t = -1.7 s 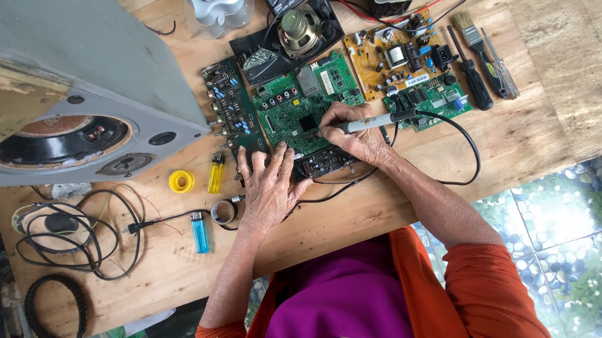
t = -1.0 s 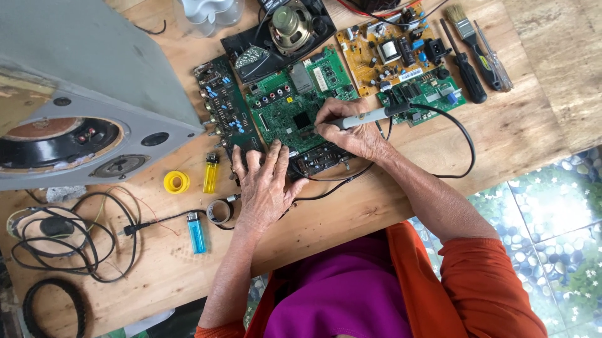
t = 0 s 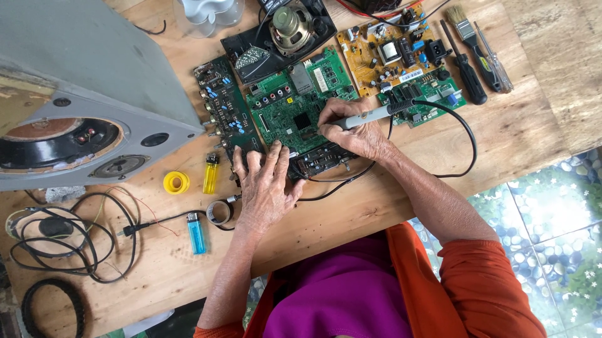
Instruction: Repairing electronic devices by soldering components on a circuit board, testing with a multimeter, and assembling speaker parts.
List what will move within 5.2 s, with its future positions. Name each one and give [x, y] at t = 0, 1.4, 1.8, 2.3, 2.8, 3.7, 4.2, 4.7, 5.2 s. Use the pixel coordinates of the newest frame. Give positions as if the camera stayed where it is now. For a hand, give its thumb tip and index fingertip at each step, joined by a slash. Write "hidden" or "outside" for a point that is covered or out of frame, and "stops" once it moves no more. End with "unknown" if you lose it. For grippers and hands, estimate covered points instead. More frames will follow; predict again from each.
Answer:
grey soldering iron: [359, 119] [374, 109] [370, 111] [372, 111] [375, 108] [376, 108] [376, 108] [375, 111] [415, 103]
right hand: [318, 128]/[315, 124] [335, 122]/[334, 124] [335, 124]/[334, 127] [335, 124]/[335, 127] [338, 121]/[339, 125] [343, 119]/[343, 122] [338, 121]/[336, 124] [337, 118]/[336, 121] [367, 102]/[361, 92]

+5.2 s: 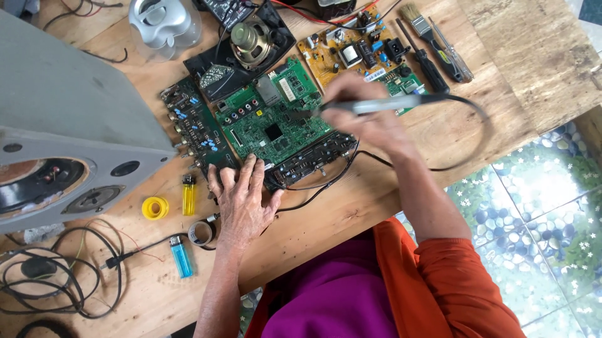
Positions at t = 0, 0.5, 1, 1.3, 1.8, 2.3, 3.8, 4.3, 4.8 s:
grey soldering iron: [362, 107] [526, 63] [508, 67] [501, 65] [468, 49] stops
small black speaker box: hidden hidden hidden hidden hidden hidden outside outside [345, 42]
left hand: [282, 188]/[260, 162] [284, 186]/[261, 161] [284, 187]/[262, 162] [285, 189]/[262, 162] [286, 188]/[264, 161] [283, 187]/[263, 162] [280, 189]/[261, 161] [243, 179]/[249, 182] [291, 133]/[265, 65]
right hand: [328, 107]/[321, 99] [533, 54]/[511, 48] [509, 71]/[485, 69] [515, 69]/[514, 58] [503, 79]/[496, 54] [454, 73]/[461, 62] unknown

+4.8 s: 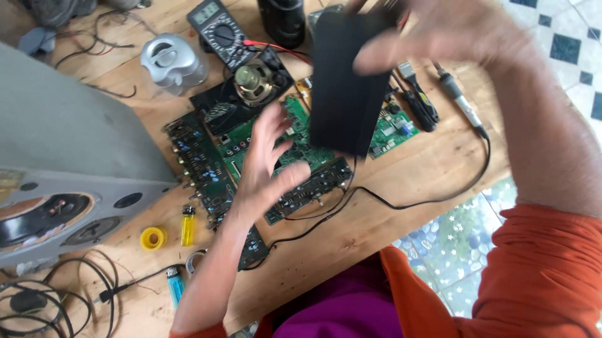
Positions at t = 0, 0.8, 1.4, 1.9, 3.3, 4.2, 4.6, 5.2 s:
small black speaker box: [350, 83] [283, 151] [257, 183] [245, 144] [225, 134] [206, 125] [197, 131] [207, 109]
clear-handled tester screwdriver: hidden hidden [462, 37] hidden [311, 178] [295, 176] [297, 181] [300, 165]
left hand: [302, 169]/[278, 104] [234, 155]/[272, 134] [212, 183]/[246, 155] [212, 162]/[226, 141] [232, 156]/[191, 142] [232, 153]/[166, 139] [236, 158]/[156, 148] [246, 136]/[152, 117]
right hand: [361, 63]/[346, 10] [457, 36]/[458, 21] [459, 44]/[464, 33] [470, 40]/[469, 35] [281, 154]/[273, 149] [272, 147]/[269, 147] [266, 159]/[265, 155] [283, 143]/[283, 144]

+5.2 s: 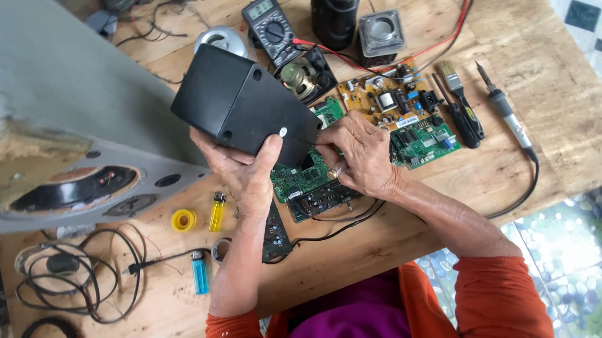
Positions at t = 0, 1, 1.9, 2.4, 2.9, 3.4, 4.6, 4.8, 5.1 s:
small black speaker box: [245, 106] [240, 95] [258, 101] [280, 109] [273, 116] [257, 130] [253, 144] [251, 145] [246, 144]
clear-handled tester screwdriver: [334, 167] [322, 143] [328, 166] [346, 148] [367, 128] [391, 105] [300, 183] [299, 180] [288, 177]
left hand: [284, 134]/[199, 108] [274, 121]/[191, 96] [242, 111]/[233, 90] [236, 103]/[264, 85] [273, 116]/[254, 84] [212, 129]/[236, 106] [209, 151]/[230, 128] [205, 154]/[227, 131] [201, 163]/[223, 138]
right hand: [318, 144]/[318, 146] [307, 118]/[309, 118] [306, 146]/[306, 143] [289, 138]/[293, 94] [281, 133]/[298, 89] [406, 55]/[387, 86] [301, 195]/[282, 193] [296, 189]/[280, 188] [283, 187]/[276, 187]

